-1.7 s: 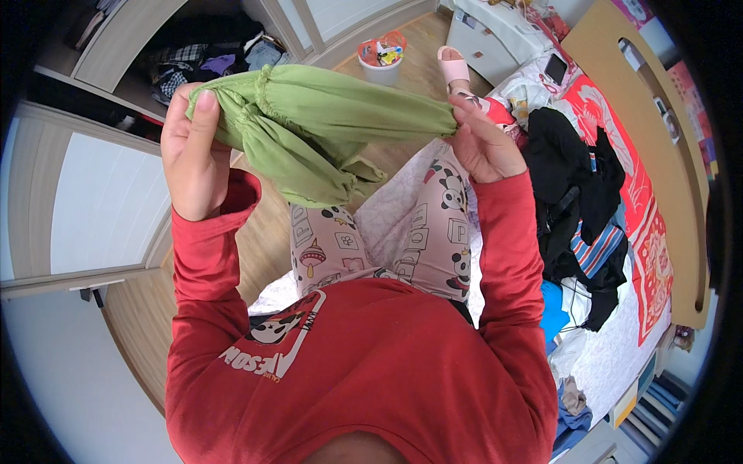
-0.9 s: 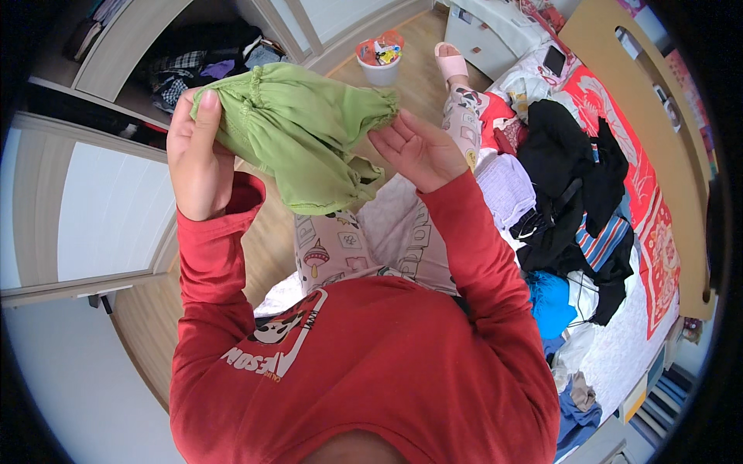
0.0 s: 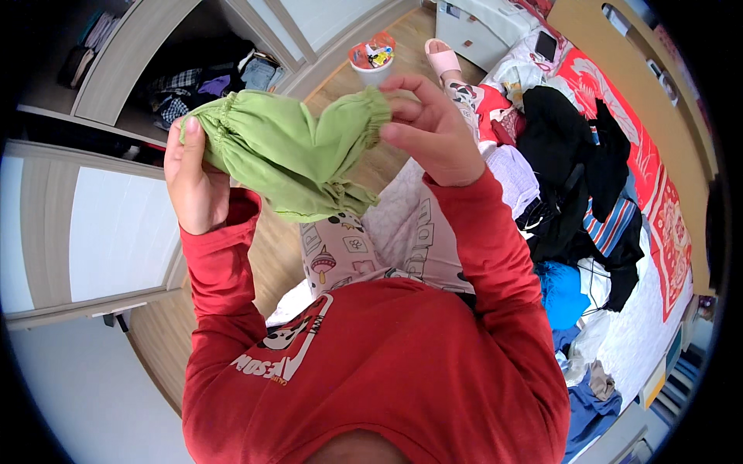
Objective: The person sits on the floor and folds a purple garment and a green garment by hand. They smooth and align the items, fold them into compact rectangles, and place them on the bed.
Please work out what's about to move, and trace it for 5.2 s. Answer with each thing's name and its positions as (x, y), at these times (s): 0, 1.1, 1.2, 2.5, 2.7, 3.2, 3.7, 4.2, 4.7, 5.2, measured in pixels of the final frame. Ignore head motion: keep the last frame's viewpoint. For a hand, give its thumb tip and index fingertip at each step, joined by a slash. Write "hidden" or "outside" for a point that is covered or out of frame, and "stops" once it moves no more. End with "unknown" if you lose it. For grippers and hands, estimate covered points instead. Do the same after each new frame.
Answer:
green garment: (288, 148) (297, 135) (296, 135) (303, 135) (293, 112) (288, 209) (303, 237) (315, 236) (315, 225) (321, 226)
left hand: (187, 122)/(206, 114) (181, 127)/(203, 107) (180, 128)/(203, 108) (197, 114)/(202, 107) (211, 82)/(211, 74) (270, 264)/(267, 256) (349, 270)/(339, 260) (306, 284)/(295, 271) (311, 261)/(315, 242) (311, 249)/(318, 245)
right hand: (391, 127)/(380, 78) (418, 111)/(397, 101) (421, 110)/(400, 99) (394, 103)/(393, 95) (365, 43)/(363, 36) (372, 220)/(360, 213) (324, 249)/(311, 249) (333, 256)/(315, 253) (333, 248)/(313, 243) (340, 235)/(342, 236)

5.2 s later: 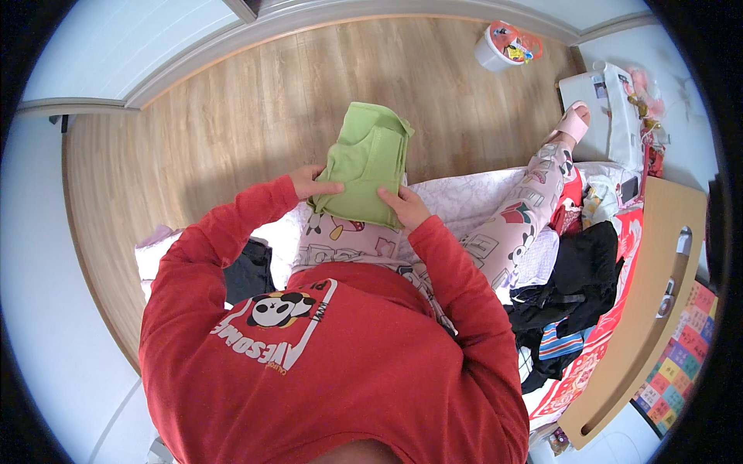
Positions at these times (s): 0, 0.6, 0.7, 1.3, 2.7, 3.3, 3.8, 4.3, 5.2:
green garment: (366, 165) (361, 180) (363, 178) (368, 173) (365, 174) (364, 170) (368, 172) (364, 171) (354, 201)
left hand: (343, 186)/(345, 179) (332, 225)/(337, 213) (332, 214)/(334, 206) (353, 229)/(363, 210) (331, 206)/(339, 180) (346, 221)/(370, 208) (354, 203)/(351, 167) (339, 232)/(355, 202) (327, 277)/(335, 265)
right hand: (380, 190)/(376, 188) (372, 230)/(372, 229) (375, 221)/(373, 221) (381, 199)/(375, 194) (379, 198)/(377, 201) (382, 222)/(369, 198) (376, 195)/(380, 185) (350, 219)/(344, 203) (351, 299)/(350, 274)

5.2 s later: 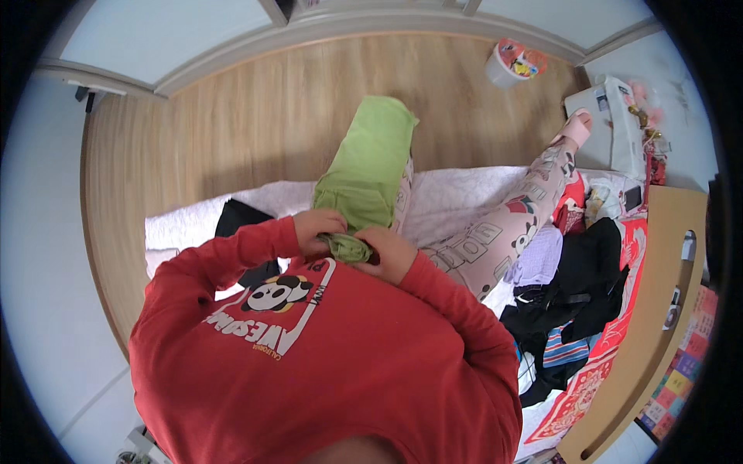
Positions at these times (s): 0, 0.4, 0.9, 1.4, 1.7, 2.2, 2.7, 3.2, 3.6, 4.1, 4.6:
green garment: (366, 174) (369, 168) (368, 170) (369, 170) (370, 163) (372, 160) (371, 156) (374, 157) (375, 147) (377, 140) (379, 129)
left hand: (333, 249)/(342, 237) (337, 226)/(344, 205) (332, 246)/(348, 238) (335, 241)/(350, 230) (345, 227)/(354, 219) (345, 220)/(361, 203) (344, 224)/(360, 214) (356, 203)/(375, 188) (352, 193)/(370, 170) (366, 180)/(383, 155) (370, 158)/(386, 134)
right hand: (355, 267)/(356, 242) (367, 212)/(366, 209) (362, 220)/(363, 230) (364, 230)/(375, 218) (357, 240)/(362, 214) (368, 208)/(374, 198) (371, 225)/(368, 209) (380, 193)/(383, 187) (377, 197)/(378, 177) (388, 162)/(391, 153) (384, 150)/(389, 140)

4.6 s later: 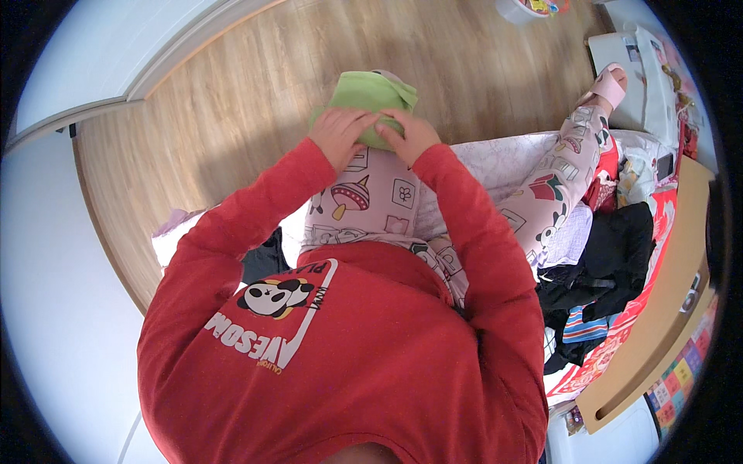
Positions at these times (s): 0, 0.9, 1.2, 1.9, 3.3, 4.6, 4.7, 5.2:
green garment: (369, 107) (374, 103) (364, 148) (372, 141) stops
left hand: (363, 145)/(378, 115) (362, 105)/(354, 87) (331, 162)/(333, 129) (334, 131)/(340, 121) (325, 142)/(339, 129) (329, 153)/(333, 144) (326, 148)/(325, 139) (315, 143)/(322, 135)
right hand: (378, 132)/(384, 117) (391, 126)/(408, 93) (407, 183)/(406, 153) (415, 133)/(417, 127) (403, 162)/(409, 152) (412, 167)/(414, 161) (419, 162)/(420, 158) (434, 163)/(425, 153)

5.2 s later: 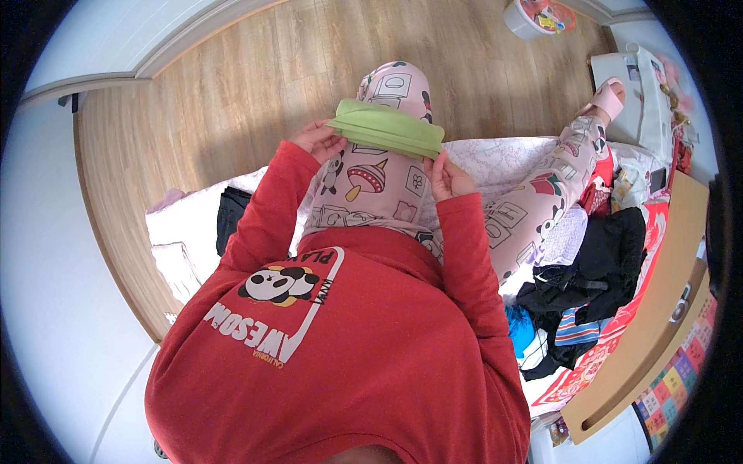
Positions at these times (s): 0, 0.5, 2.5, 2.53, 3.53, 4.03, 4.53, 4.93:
green garment: (387, 129) (387, 127) (371, 207) (372, 204) (380, 215) (392, 211) (393, 187) (366, 174)
left hand: (329, 125)/(336, 119) (328, 115)/(335, 108) (333, 182)/(334, 179) (334, 180)/(335, 177) (358, 222)/(374, 194) (388, 227)/(409, 186) (362, 193)/(358, 168) (336, 189)/(341, 161)
right hand: (442, 156)/(433, 146) (448, 150)/(442, 141) (423, 197)/(426, 198) (422, 195)/(424, 195) (392, 237)/(401, 198) (412, 227)/(413, 196) (429, 222)/(438, 180) (412, 187)/(415, 169)

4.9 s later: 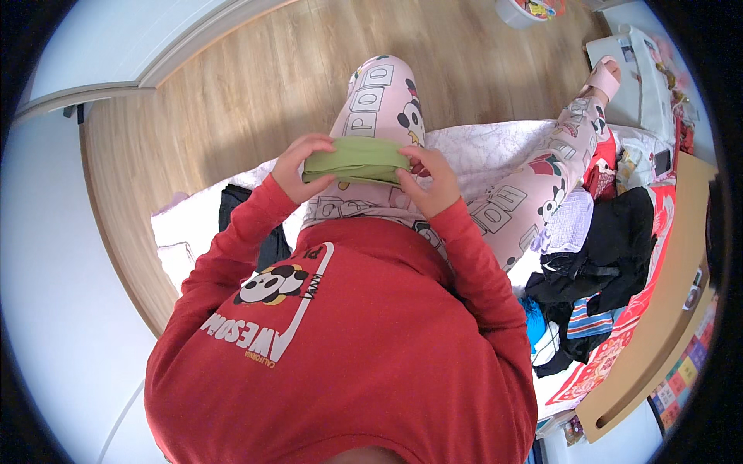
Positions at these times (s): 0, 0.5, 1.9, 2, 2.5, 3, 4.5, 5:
green garment: (358, 160) (362, 157) (370, 158) (360, 152) (354, 159) (352, 142) (542, 291) (565, 304)
left hand: (330, 176)/(332, 148) (343, 151)/(348, 139) (386, 168)/(384, 163) (374, 177)/(372, 167) (310, 148)/(310, 139) (314, 161)/(313, 122) (479, 219)/(486, 214) (481, 221)/(488, 215)
right hand: (405, 170)/(407, 152) (402, 159)/(397, 148) (407, 175)/(411, 153) (392, 181)/(396, 156) (393, 163)/(396, 146) (368, 163)/(369, 131) (543, 295)/(544, 292) (545, 288)/(548, 290)

